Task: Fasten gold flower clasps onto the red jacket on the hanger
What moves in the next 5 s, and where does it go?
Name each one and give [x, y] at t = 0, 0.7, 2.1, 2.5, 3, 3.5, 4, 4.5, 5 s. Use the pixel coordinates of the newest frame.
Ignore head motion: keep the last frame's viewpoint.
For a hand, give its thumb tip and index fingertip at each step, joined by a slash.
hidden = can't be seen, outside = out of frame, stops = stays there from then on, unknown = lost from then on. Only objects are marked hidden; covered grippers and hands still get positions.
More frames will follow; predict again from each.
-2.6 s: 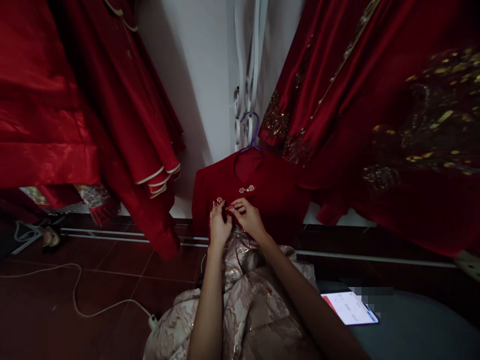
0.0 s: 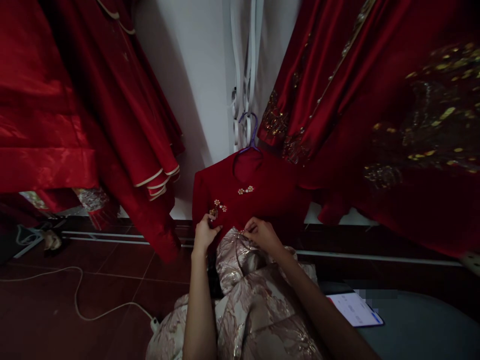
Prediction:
left hand: [222, 227]/[216, 219] [240, 237]/[242, 227] [242, 232]/[238, 235] [241, 233]/[237, 235] [212, 218]/[210, 224] [213, 218]/[213, 223] [231, 238]/[234, 235] [234, 237]/[235, 233] [239, 236]/[234, 234]
right hand: [245, 234]/[246, 231] [249, 224]/[251, 224] [243, 229]/[242, 225] [243, 227]/[241, 224] [318, 270]/[313, 260] unknown

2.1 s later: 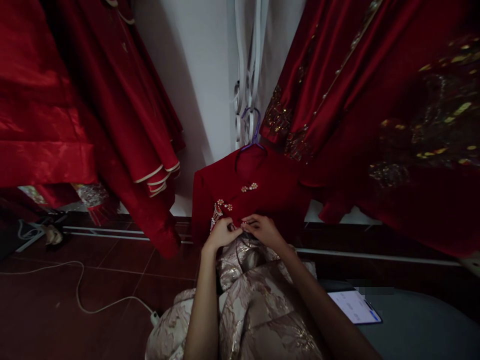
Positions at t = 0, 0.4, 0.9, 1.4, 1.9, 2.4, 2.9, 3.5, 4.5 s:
left hand: [242, 229]/[238, 232] [241, 230]/[237, 233] [212, 216]/[210, 221] [213, 216]/[213, 220] [231, 236]/[234, 233] [234, 235]/[235, 230] [239, 233]/[234, 231] [242, 235]/[234, 233] [223, 207]/[227, 204]
right hand: [243, 227]/[242, 222] [243, 225]/[242, 221] [318, 268]/[312, 258] unknown

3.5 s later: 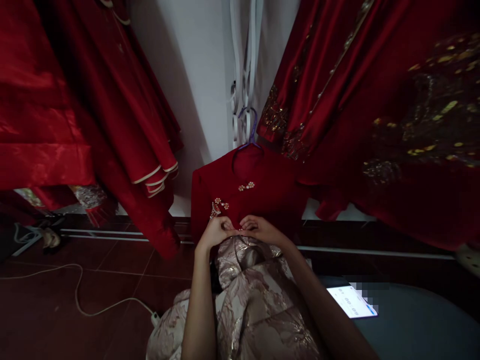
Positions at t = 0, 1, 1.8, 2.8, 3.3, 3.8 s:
red jacket with gold flower clasps: [247, 194] [248, 194] [250, 194] [253, 192] [258, 187] [258, 170]
left hand: [241, 234]/[233, 232] [222, 206]/[225, 203] [226, 208]/[227, 210] [249, 189]/[250, 188] [235, 180]/[233, 173] [200, 175]/[200, 167]
right hand: [241, 234]/[241, 227] [254, 237]/[249, 235] [254, 238]/[251, 237] [256, 218]/[254, 216] [249, 164]/[267, 161] [283, 170]/[292, 178]

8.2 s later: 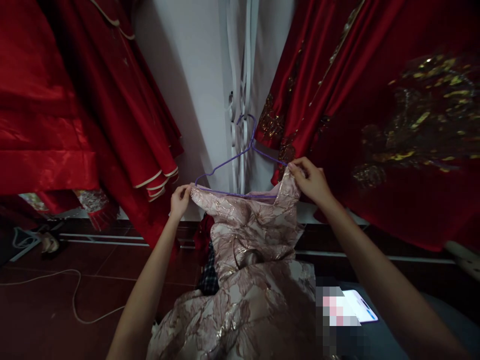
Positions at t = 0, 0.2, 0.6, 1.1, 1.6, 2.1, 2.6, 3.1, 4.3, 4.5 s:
red jacket with gold flower clasps: [203, 238] [203, 238] [203, 232] [188, 219] [215, 205] [211, 193] [216, 191] [239, 174] [246, 179] [242, 179]
left hand: [191, 188]/[192, 187] [201, 178]/[203, 176] [208, 201]/[207, 201] [195, 184]/[192, 190] [235, 156]/[231, 158] [228, 162]/[227, 168] [225, 167]/[218, 176] [222, 168]/[219, 176] [227, 172]/[220, 179] [226, 172]/[220, 179]
right hand: [291, 167]/[290, 169] [290, 168]/[289, 169] [288, 168]/[287, 170] [289, 168]/[287, 170] [282, 168]/[290, 178] [239, 182]/[237, 185] [251, 169]/[250, 159] [326, 165]/[321, 162] unknown

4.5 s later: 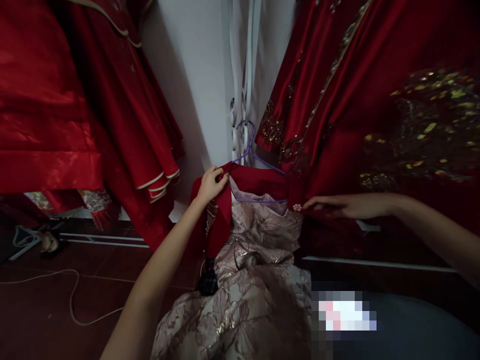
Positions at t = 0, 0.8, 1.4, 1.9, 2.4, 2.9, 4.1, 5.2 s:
red jacket with gold flower clasps: [244, 182] [247, 184] [248, 183] [249, 184] [250, 196] [250, 202] stops
left hand: [227, 175]/[221, 182] [227, 186]/[224, 184] [228, 189]/[227, 181] [230, 187]/[230, 182] [244, 200]/[243, 195] [243, 200]/[243, 196] [249, 200]/[252, 198] [235, 211]/[243, 208]
right hand: [311, 217]/[301, 215] [254, 206]/[265, 193] [266, 196]/[264, 191] [272, 199]/[277, 197] [255, 198]/[253, 187] [251, 199]/[250, 192] [250, 200]/[251, 190] [255, 220]/[250, 221]

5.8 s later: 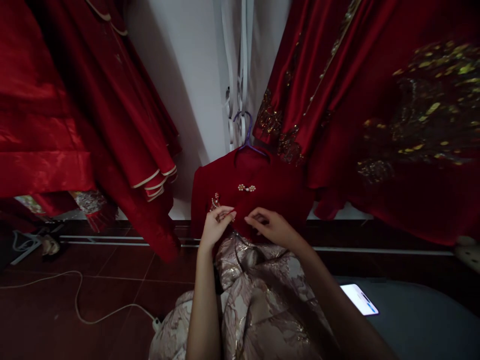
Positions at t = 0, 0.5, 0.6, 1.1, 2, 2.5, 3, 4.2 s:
left hand: [235, 214]/[235, 211] [234, 216]/[234, 215] [235, 217]/[235, 216] [228, 211]/[221, 203] [223, 204]/[221, 198] [222, 204]/[221, 200] [215, 224]/[220, 215] [237, 227]/[232, 223]
right hand: [248, 222]/[251, 221] [237, 223]/[242, 214] [237, 223]/[241, 212] [239, 218]/[245, 210] [226, 199]/[224, 196] [227, 198]/[224, 197] [254, 220]/[250, 220] [242, 226]/[241, 223]

